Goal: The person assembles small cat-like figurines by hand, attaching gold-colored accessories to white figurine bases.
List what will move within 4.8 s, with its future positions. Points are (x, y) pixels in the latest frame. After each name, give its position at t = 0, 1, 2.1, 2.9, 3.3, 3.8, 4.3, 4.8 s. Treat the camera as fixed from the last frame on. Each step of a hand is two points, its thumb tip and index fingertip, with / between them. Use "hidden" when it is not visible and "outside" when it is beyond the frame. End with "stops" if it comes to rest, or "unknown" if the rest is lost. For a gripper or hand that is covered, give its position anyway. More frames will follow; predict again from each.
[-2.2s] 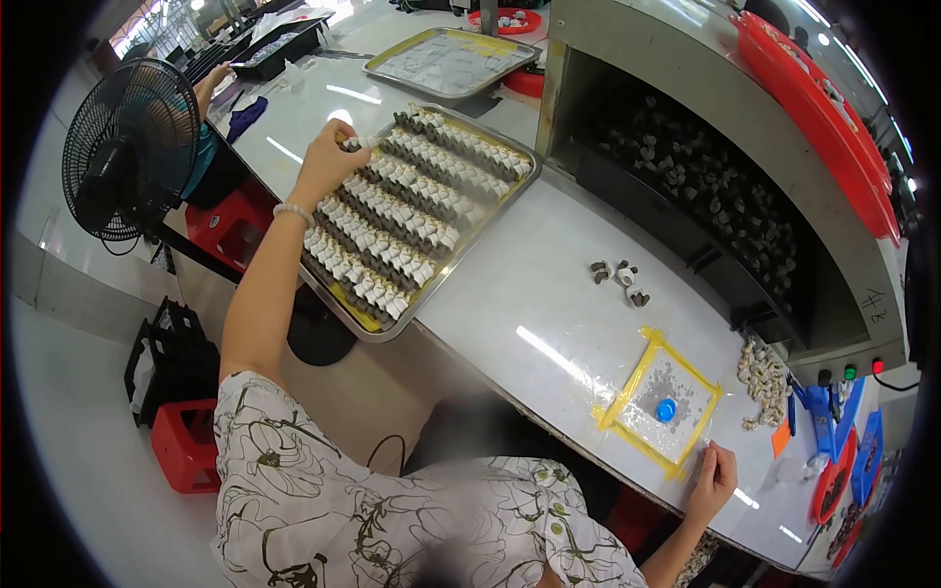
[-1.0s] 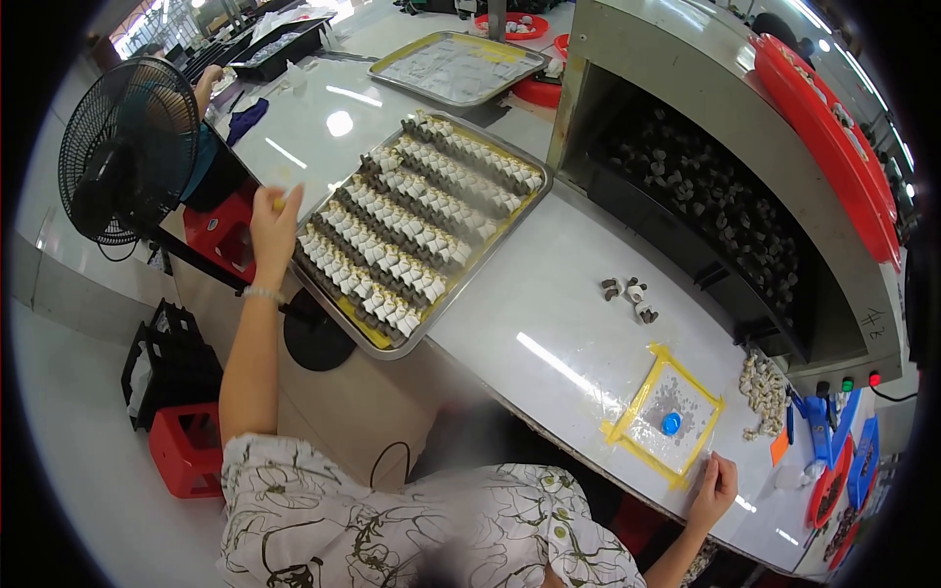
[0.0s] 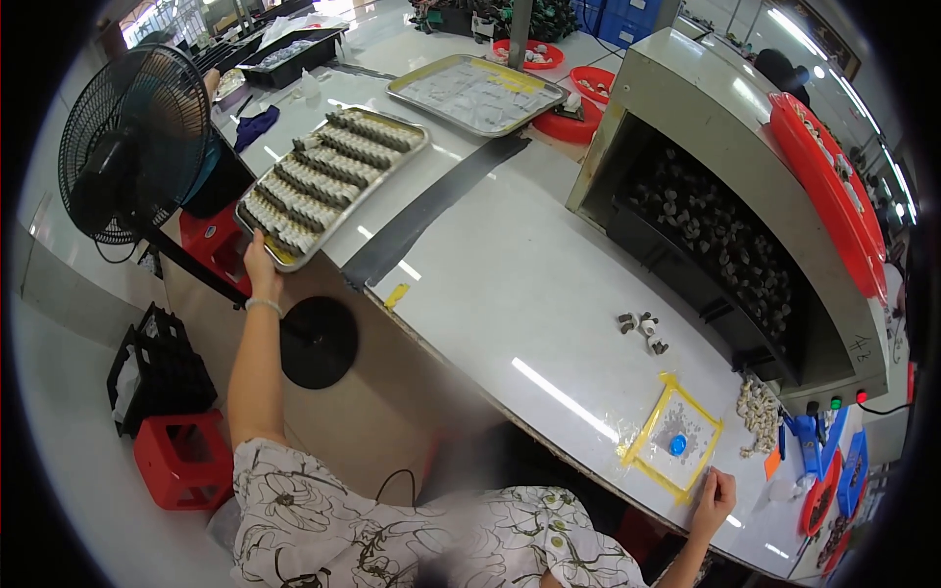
metal tray of figurines: (329, 182) (326, 141) stops
empty metal tray with yellow tape: (476, 93) (478, 86) (446, 267) (493, 282) stops
white figurine base with dark legs: (626, 322) (626, 322) (626, 322) (626, 322) (614, 313) (648, 431) (656, 444) (662, 447)
white and gold figurine top: hidden hidden hidden (746, 449) (733, 453) (734, 443) (729, 441) (703, 449)
left hand: (258, 229)/(271, 227) (474, 106)/(469, 103) (329, 271)/(338, 268) (557, 383)/(572, 352) (608, 322)/(614, 299) (637, 442)/(648, 416) (644, 454)/(658, 431) (647, 464)/(665, 436)
right hand: (714, 476)/(711, 473) (708, 481)/(707, 479) (708, 471)/(708, 467) (740, 450)/(746, 441) (734, 455)/(740, 447) (719, 450)/(730, 441) (721, 450)/(727, 440) (693, 460)/(700, 442)

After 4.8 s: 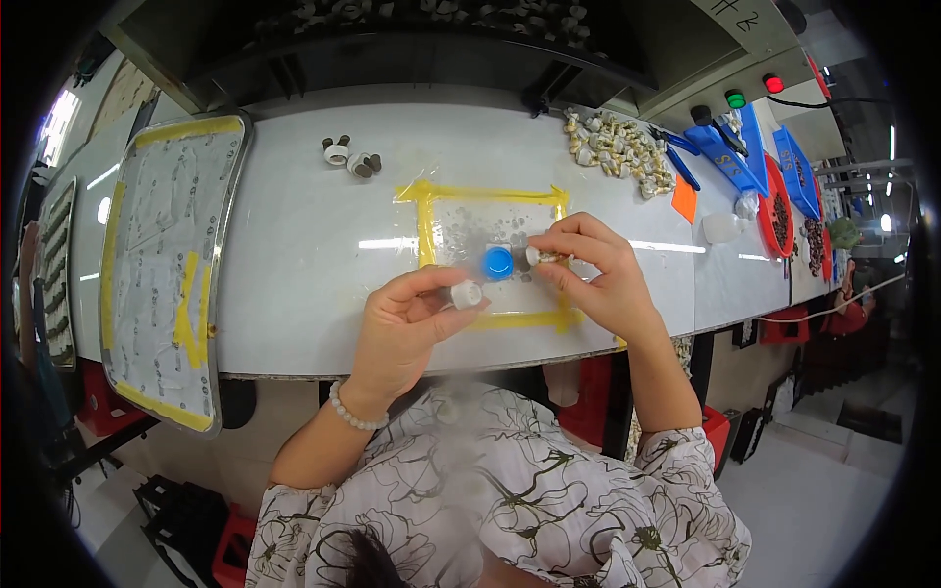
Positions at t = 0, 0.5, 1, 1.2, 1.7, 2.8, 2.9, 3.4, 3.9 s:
white figurine base with dark legs: (463, 294) (458, 294) (463, 286) (465, 288) (471, 295) (290, 282) stops
white figurine base with dark legs: (363, 166) (363, 166) (363, 166) (363, 166) (363, 166) (363, 166) (363, 166) (383, 199) (445, 284)
white and gold figurine top: (540, 256) (507, 263) (508, 259) (515, 263) (502, 285) (307, 257) stops
white and gold figurine top: hidden hidden hidden hidden hidden (608, 161) (611, 170) (554, 241) (500, 262)
left hand: (466, 321)/(462, 271) (448, 315)/(455, 269) (450, 302)/(452, 268) (451, 304)/(456, 272) (453, 308)/(460, 280) (315, 268)/(298, 238) (344, 232)/(325, 192) (386, 209)/(385, 184) (433, 297)/(435, 266)
right hand: (546, 268)/(538, 241) (519, 273)/(507, 250) (520, 271)/(507, 249) (523, 275)/(512, 247) (509, 303)/(499, 268) (610, 170)/(613, 153) (611, 185)/(610, 162) (568, 264)/(559, 244) (519, 276)/(504, 256)

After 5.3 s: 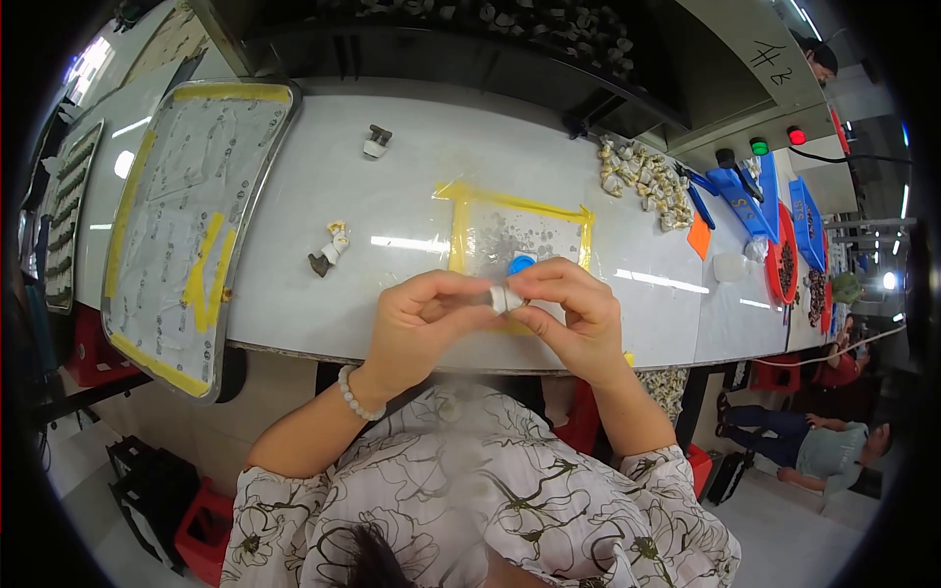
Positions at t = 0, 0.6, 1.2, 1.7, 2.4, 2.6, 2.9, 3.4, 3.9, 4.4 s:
white figurine base with dark legs: (494, 298) (452, 293) (353, 282) stops
white figurine base with dark legs: (376, 141) (376, 141) (376, 141) (376, 141) (376, 141) (376, 141) (372, 129) (457, 240) (484, 299) (481, 298)
white and gold figurine top: (516, 300) (476, 289) (371, 261) stops
white and gold figurine top: hidden hidden hidden hidden hidden hidden hidden (602, 217) (530, 271) (531, 271)
left hand: (481, 317)/(487, 286) (447, 318)/(447, 279) (403, 398)/(382, 254) (405, 404)/(456, 271) (455, 318)/(469, 274) (393, 207)/(401, 179) (355, 152)/(382, 127) (451, 250)/(457, 220) (473, 310)/(473, 281) (469, 306)/(478, 279)
right hand: (513, 315)/(512, 286) (539, 300)/(543, 262) (556, 301)/(560, 271) (473, 359)/(465, 338) (478, 337)/(474, 302) (549, 293)/(550, 265) (632, 227)/(633, 210) (602, 228)/(603, 211) (539, 281)/(532, 262) (541, 282)/(534, 262)

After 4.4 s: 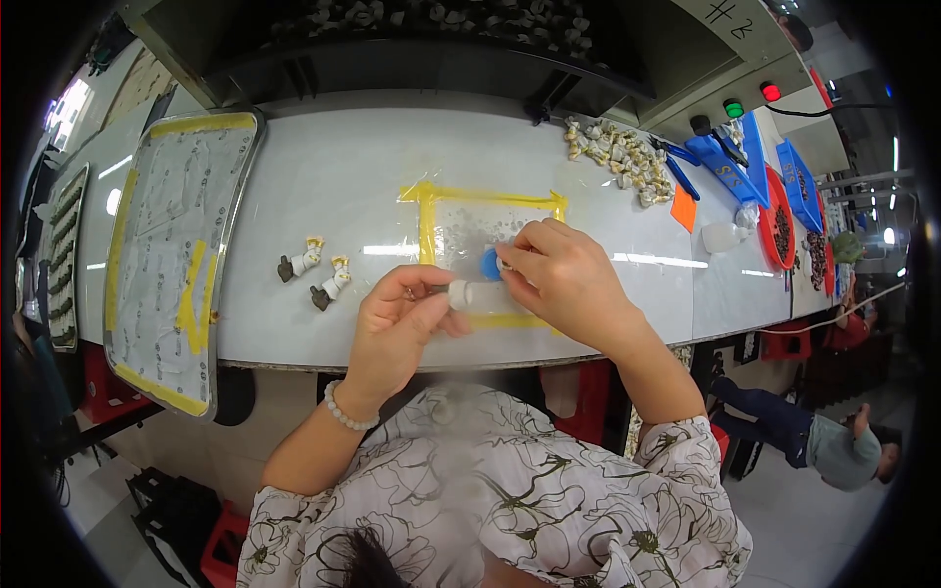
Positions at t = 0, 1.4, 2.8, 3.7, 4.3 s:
white figurine base with dark legs: (453, 294) (459, 285) (367, 323) (333, 286) (338, 305)
white and gold figurine top: (504, 262) (488, 286) (377, 300) (348, 266) (355, 284)
left hand: (441, 304)/(448, 276) (434, 294)/(453, 284) (370, 334)/(359, 312) (334, 288)/(316, 278) (440, 376)/(438, 333)
right hand: (516, 272)/(506, 252) (488, 303)/(481, 268) (634, 270)/(631, 257) (658, 341)/(652, 331) (583, 349)/(588, 317)

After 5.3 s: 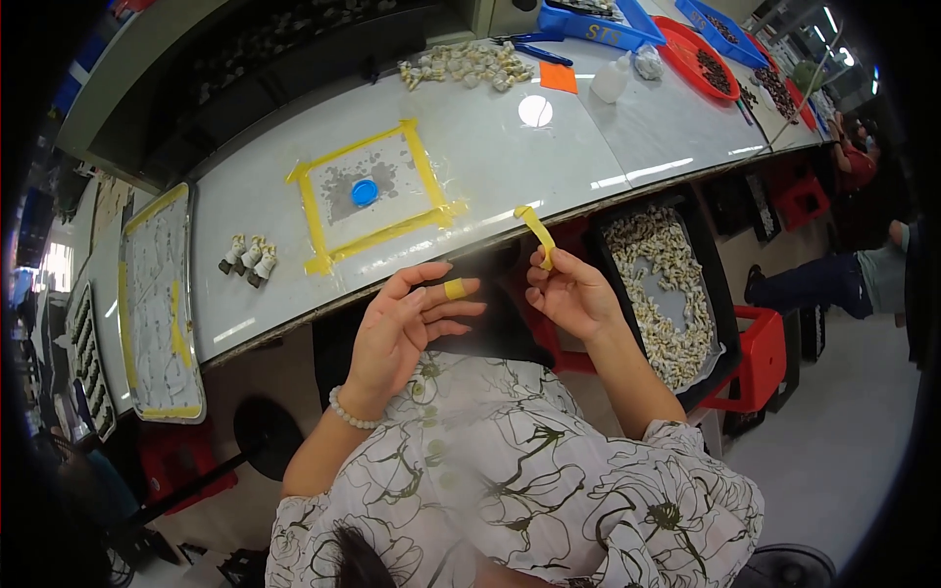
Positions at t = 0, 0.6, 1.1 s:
strip of yellow tape: (540, 234) (494, 171) (372, 227)
left hand: (416, 289)/(443, 269) (321, 308)/(430, 311) (317, 265)/(397, 298)
right hand: (557, 253)/(542, 252) (538, 205)/(517, 196) (398, 263)/(395, 239)

